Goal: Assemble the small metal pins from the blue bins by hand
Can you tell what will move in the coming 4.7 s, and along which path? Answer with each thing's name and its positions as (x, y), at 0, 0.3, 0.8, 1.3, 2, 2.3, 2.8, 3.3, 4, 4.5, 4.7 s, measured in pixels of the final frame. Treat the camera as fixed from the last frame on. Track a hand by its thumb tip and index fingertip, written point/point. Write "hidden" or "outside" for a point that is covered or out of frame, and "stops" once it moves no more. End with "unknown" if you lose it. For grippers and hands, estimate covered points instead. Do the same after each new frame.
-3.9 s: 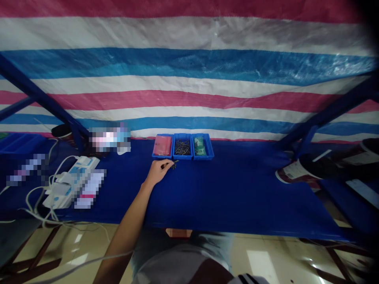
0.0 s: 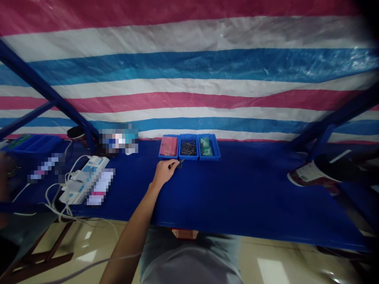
left hand: (178, 163)/(179, 164) (176, 162)/(177, 162) (177, 162)/(178, 162) (181, 168)/(183, 167) (180, 168)/(182, 168) (180, 168)/(182, 169) (181, 170)/(183, 170) (181, 171)/(183, 170) stops

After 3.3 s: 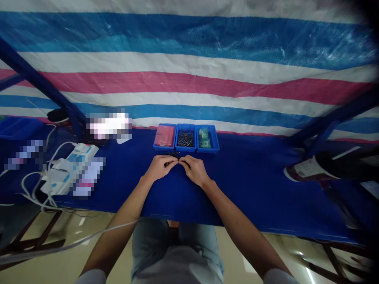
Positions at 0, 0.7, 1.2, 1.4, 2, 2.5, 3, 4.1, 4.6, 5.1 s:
small metal pin: (178, 162) (178, 161) (179, 163) (178, 162) (177, 162) (178, 163) (178, 162) (190, 148) hidden hidden
small metal pin: hidden hidden hidden hidden hidden hidden hidden hidden (164, 157) (173, 160)
left hand: (178, 162)/(179, 162) (176, 161)/(178, 163) (177, 163)/(178, 163) (176, 162)/(177, 165) (175, 162)/(173, 168) (176, 163)/(178, 166) (176, 163)/(179, 164) (164, 156)/(165, 156) (162, 158)/(162, 157) (170, 161)/(171, 161)
right hand: (181, 161)/(178, 162) (180, 162)/(178, 161) (180, 162)/(180, 166) (181, 162)/(178, 164) (182, 163)/(178, 165) (180, 163)/(176, 163) (180, 162)/(183, 170) (192, 150)/(190, 148) (186, 157)/(183, 155) (181, 160)/(177, 156)

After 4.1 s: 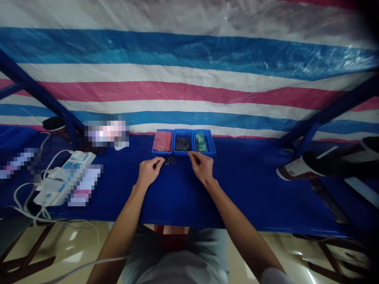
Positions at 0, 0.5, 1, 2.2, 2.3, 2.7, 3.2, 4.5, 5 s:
small metal pin: hidden (163, 162) (172, 165) stops
left hand: (163, 160)/(164, 161) (160, 163)/(160, 162) (169, 165)/(169, 166) (173, 168)/(175, 167) (173, 168)/(175, 167) (174, 169)/(175, 169) (173, 168)/(176, 170) (174, 168)/(174, 173) (171, 166)/(171, 172)
right hand: (189, 154)/(188, 153) (184, 161)/(181, 159) (180, 165)/(176, 160) (178, 167)/(175, 166) (178, 168)/(175, 167) (177, 169)/(174, 168) (179, 168)/(173, 167) (177, 167)/(179, 173) (176, 169)/(174, 168)

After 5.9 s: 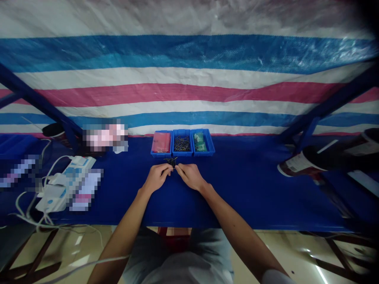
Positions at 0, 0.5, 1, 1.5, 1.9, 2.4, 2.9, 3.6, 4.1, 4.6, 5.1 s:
small metal pin: (174, 168) (175, 168) (183, 156) hidden hidden hidden hidden hidden hidden hidden hidden
left hand: (171, 168)/(173, 172) (172, 168)/(173, 173) (164, 163)/(166, 164) (166, 166)/(164, 164) (163, 164)/(163, 165) (167, 166)/(167, 165) (170, 168)/(171, 168) stops
right hand: (176, 167)/(180, 175) (177, 167)/(180, 175) (185, 158)/(182, 157) (185, 158)/(183, 156) (182, 162)/(179, 162) (177, 166)/(173, 158) (176, 168)/(173, 167) (175, 169)/(174, 171) (174, 170)/(173, 171) (176, 167)/(172, 166) (176, 168)/(175, 168)

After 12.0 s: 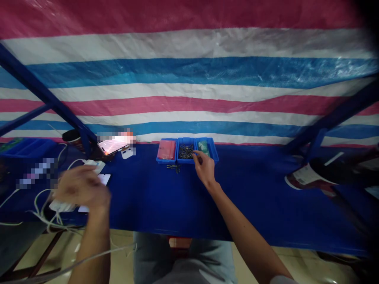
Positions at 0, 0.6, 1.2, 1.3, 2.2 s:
small metal pin: hidden (170, 166) (182, 167) stops
left hand: (115, 157)/(116, 155) (167, 169)/(168, 168) (180, 168)/(182, 168) (180, 168)/(183, 168) (182, 171)/(182, 170)
right hand: (194, 154)/(192, 152) (190, 167)/(187, 167) (186, 169)/(182, 168) stops

